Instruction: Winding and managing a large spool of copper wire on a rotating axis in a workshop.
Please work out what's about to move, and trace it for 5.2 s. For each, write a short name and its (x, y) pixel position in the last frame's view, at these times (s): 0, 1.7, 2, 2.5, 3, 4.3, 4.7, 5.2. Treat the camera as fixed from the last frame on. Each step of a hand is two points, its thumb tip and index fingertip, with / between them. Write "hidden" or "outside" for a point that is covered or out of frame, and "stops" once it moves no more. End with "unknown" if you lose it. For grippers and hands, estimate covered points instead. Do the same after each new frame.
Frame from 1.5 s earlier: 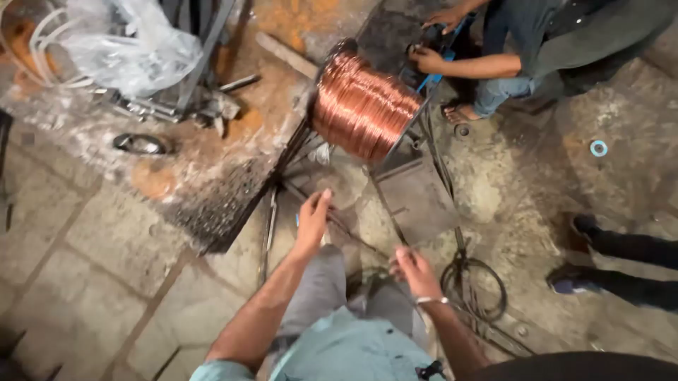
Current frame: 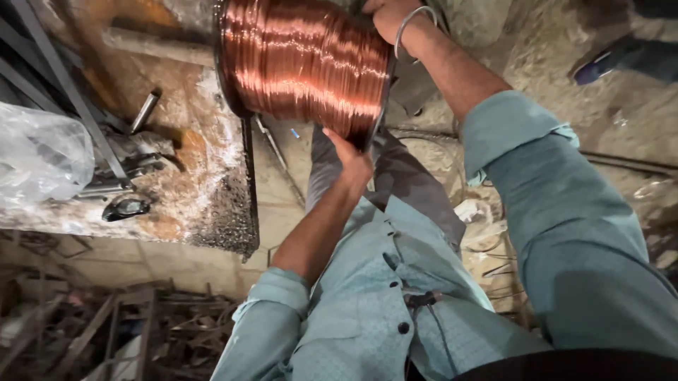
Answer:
large copper wire spool: (305, 61) (317, 73) (349, 71) (364, 103) (362, 114) (361, 95) (357, 110) (357, 111)
left hand: (326, 130)/(345, 119) (331, 132)/(354, 115) (335, 141)/(368, 121) (311, 143)/(326, 121) (343, 123)/(350, 121) (312, 138)/(323, 124) (329, 112)/(338, 97) (332, 117)/(344, 102)
right hand: (383, 15)/(366, 10) (383, 7)/(391, 4) (425, 1)/outside outside/(368, 14) (347, 62)/(362, 34) outside (336, 25)/(346, 19) (336, 84)/(336, 34)

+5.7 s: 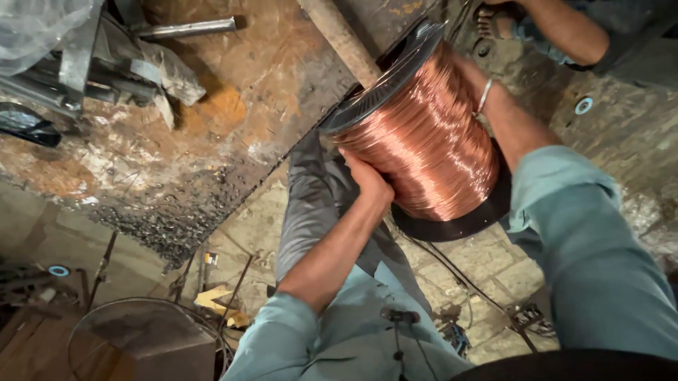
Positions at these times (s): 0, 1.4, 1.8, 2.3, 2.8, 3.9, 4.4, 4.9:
large copper wire spool: (426, 138) (425, 122) (427, 130) (436, 141) (439, 143) (445, 149) (449, 144) (434, 142)
left hand: (342, 147)/(360, 134) (361, 133)/(382, 118) (333, 142)/(349, 131) (345, 131)/(364, 117) (350, 133)/(363, 123) (333, 142)/(352, 129) (344, 124)/(359, 112) (329, 125)/(345, 113)
right hand: (451, 47)/(443, 71) (465, 108)/(477, 93) (523, 42)/(523, 38) (484, 69)/(474, 72) (525, 63)/(522, 57) (527, 40)/(528, 31) (477, 46)/(471, 71) (483, 98)/(494, 74)

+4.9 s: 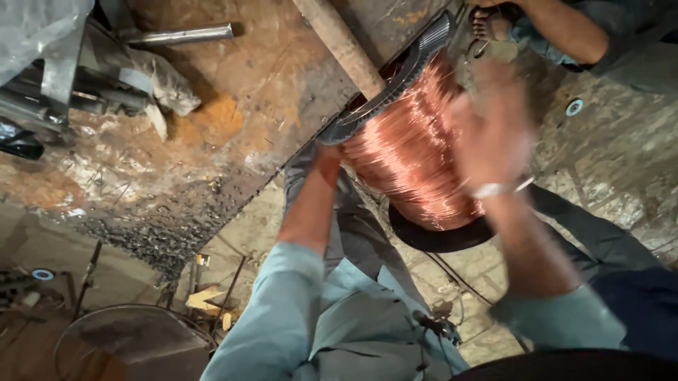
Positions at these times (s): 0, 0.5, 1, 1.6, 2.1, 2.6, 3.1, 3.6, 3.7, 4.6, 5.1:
large copper wire spool: (415, 143) (421, 143) (416, 141) (416, 138) (411, 134) (417, 140) (420, 142) (416, 150) (414, 150) (417, 135) (393, 142)
left hand: (312, 123)/(328, 111) (323, 132)/(340, 117) (327, 129)/(346, 124) (334, 134)/(363, 118) (303, 132)/(331, 118) (327, 123)/(344, 114) (323, 120)/(341, 115) (313, 109)/(330, 106) (313, 105)/(330, 104) (323, 112)/(334, 111) (307, 132)/(316, 130)
right hand: (460, 100)/(472, 76) (442, 34)/(428, 48) (372, 148)/(411, 99) (459, 51)/(452, 68) (454, 115)/(484, 92) (443, 30)/(432, 46) (405, 153)/(428, 108) (454, 41)/(441, 57) (444, 52)/(425, 75) (381, 136)/(425, 80) (469, 140)/(510, 93)

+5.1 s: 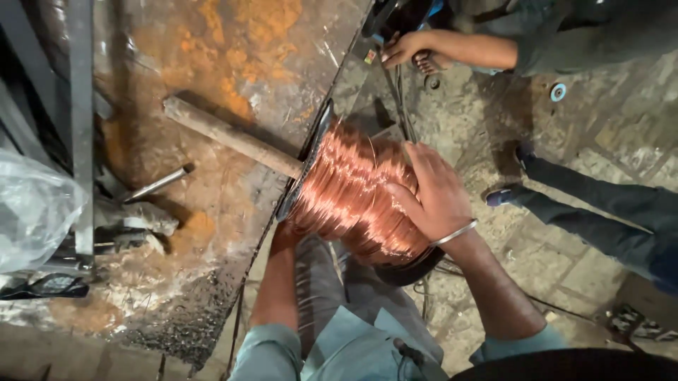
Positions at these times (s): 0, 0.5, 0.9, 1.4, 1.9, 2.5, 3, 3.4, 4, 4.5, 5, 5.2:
large copper wire spool: (360, 193) (358, 193) (372, 198) (377, 191) (380, 169) (384, 154) (382, 155) (374, 165) (358, 181) stops
left hand: (299, 199)/(306, 195) (291, 195)/(287, 200) (286, 181)/(297, 183) (301, 189)/(299, 177) (296, 180)/(298, 175) (311, 174)/(309, 175) (311, 167)/(312, 170) (311, 182)/(314, 168) (299, 197)/(305, 187) (292, 181)/(300, 173) stops
right hand: (391, 185)/(413, 140) (406, 240)/(425, 199) (405, 259)/(421, 219) (408, 255)/(424, 214) (418, 130)/(423, 109) (374, 106)/(378, 73) (365, 79)/(363, 51) (354, 110)/(359, 89) (336, 122)/(334, 98) (317, 134)/(319, 129) (320, 138)/(321, 132) (323, 142)/(320, 135)

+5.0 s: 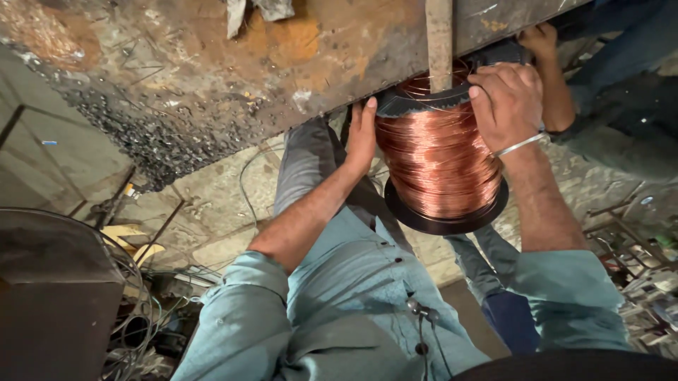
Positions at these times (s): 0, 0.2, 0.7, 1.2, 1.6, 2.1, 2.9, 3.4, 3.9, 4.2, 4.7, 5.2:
large copper wire spool: (441, 151) (441, 148) (442, 152) (441, 114) (491, 97) (466, 86) (493, 97) (491, 100) (494, 101) (498, 97) (494, 96) (498, 106)
left hand: (370, 102)/(365, 94) (368, 102)/(364, 94) (370, 103)/(366, 94) (362, 88)/(351, 79) outside outside (470, 28)/(453, 13) (443, 25)/(441, 18) (448, 32)/(444, 15) (449, 24)/(445, 18) (443, 11)/(440, 7) (446, 35)/(440, 26)
right hand: (473, 88)/(473, 81) (474, 94)/(472, 84) (471, 96)/(469, 83) (533, 165)/(549, 136) (516, 184)/(537, 158) (485, 190)/(504, 175) (455, 185)/(476, 173) (454, 187)/(476, 172) (449, 185)/(471, 170) (446, 186)/(469, 169) (441, 186)/(462, 169) (441, 185)/(460, 168)

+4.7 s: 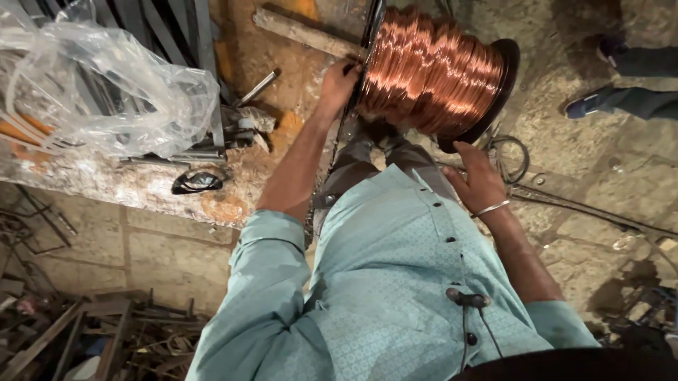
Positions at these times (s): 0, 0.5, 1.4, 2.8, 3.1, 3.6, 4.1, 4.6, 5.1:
large copper wire spool: (436, 74) (442, 79) (442, 83) (432, 83) (433, 76) (428, 81) (413, 87) (419, 103) (415, 110)
left hand: (358, 66)/(358, 64) (364, 79)/(363, 75) (379, 83)/(375, 79) (378, 64)/(381, 71) (381, 72)/(379, 74) (375, 69)/(372, 74) (369, 71)/(352, 66) (356, 87)/(357, 97) (358, 89)/(360, 101)
right hand: (446, 170)/(459, 143) (444, 170)/(455, 144) (439, 173)/(447, 144) outside/(434, 11) (417, 12)/(420, 17) (439, 31)/(447, 39) (471, 18)/(474, 26) (401, 17)/(392, 26) (412, 31)/(398, 41)

